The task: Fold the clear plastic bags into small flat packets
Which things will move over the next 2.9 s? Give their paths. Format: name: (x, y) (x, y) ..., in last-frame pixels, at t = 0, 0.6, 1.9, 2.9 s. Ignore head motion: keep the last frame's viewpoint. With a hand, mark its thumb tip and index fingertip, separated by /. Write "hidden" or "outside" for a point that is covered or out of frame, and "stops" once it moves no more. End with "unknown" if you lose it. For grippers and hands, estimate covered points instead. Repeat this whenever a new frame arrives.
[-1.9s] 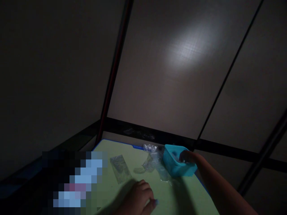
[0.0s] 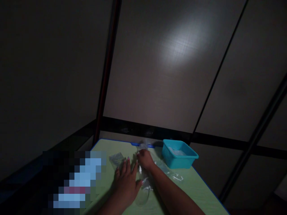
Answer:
teal plastic basket: (179, 154) (178, 153) (181, 165) (184, 166)
left hand: (140, 180)/(137, 162) (142, 186)/(147, 167) (152, 204)/(156, 189) (153, 201)/(151, 197)
right hand: (138, 154)/(139, 154) (172, 157)/(174, 156) (170, 138)/(170, 142) (195, 176)/(194, 170)

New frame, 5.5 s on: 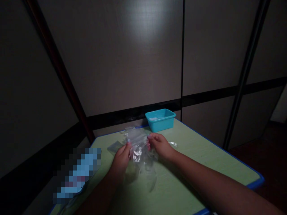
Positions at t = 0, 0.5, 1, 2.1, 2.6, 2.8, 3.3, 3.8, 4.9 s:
large clear plastic bag: (140, 156) (146, 160) (141, 158) (146, 142) (147, 151) (148, 157) (149, 159) (149, 155) (147, 143)
left hand: (131, 141)/(134, 150) (143, 158)/(143, 152) (136, 144)/(135, 148) (138, 148)/(138, 146) (136, 154)/(137, 145) (137, 157)/(138, 146) (135, 157)/(136, 146) (136, 152)/(135, 145) (131, 147)/(127, 146)
right hand: (147, 136)/(149, 144) (149, 132)/(150, 141) (147, 137)/(145, 146) (160, 126)/(154, 128) (164, 123)/(155, 123) (166, 121)/(158, 123) (153, 137)/(151, 132) (155, 130)/(152, 130) (162, 122)/(159, 124)

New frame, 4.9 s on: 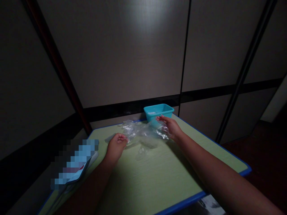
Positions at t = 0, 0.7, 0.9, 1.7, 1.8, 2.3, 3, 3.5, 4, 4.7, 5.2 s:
large clear plastic bag: (145, 136) (146, 146) (141, 149) (140, 156) (139, 155) (137, 162) (140, 167) (143, 170) (140, 165) (142, 170) (137, 174)
left hand: (129, 139)/(125, 138) (116, 130)/(131, 135) (120, 130)/(132, 136) (119, 129)/(131, 128) (121, 130)/(133, 130) (123, 131)/(134, 133) (139, 144)/(138, 139) (141, 149)/(139, 146) (132, 140)/(129, 142) (141, 152)/(137, 156) (139, 160)/(133, 156)
right hand: (161, 116)/(158, 118) (151, 132)/(150, 131) (150, 133)/(149, 132) (149, 129)/(146, 132) (150, 127)/(147, 131) (150, 128)/(147, 131) (148, 145)/(149, 144) (150, 147)/(151, 146) (148, 139)/(153, 139) (149, 132)/(150, 129) (143, 163)/(145, 167)

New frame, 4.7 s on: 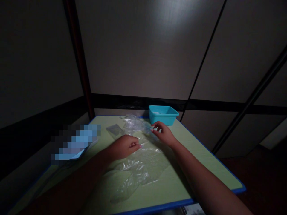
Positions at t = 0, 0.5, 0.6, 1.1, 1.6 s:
large clear plastic bag: (138, 164) (133, 167) (132, 170) (129, 169) (130, 166)
left hand: (141, 147)/(135, 151) (136, 154)/(131, 149) (136, 155)/(131, 149) (137, 152)/(131, 149) (137, 150)/(131, 146)
right hand: (152, 130)/(153, 127) (142, 158)/(142, 163) (142, 163)/(140, 165) (141, 179)/(135, 174) (141, 171)/(142, 155)

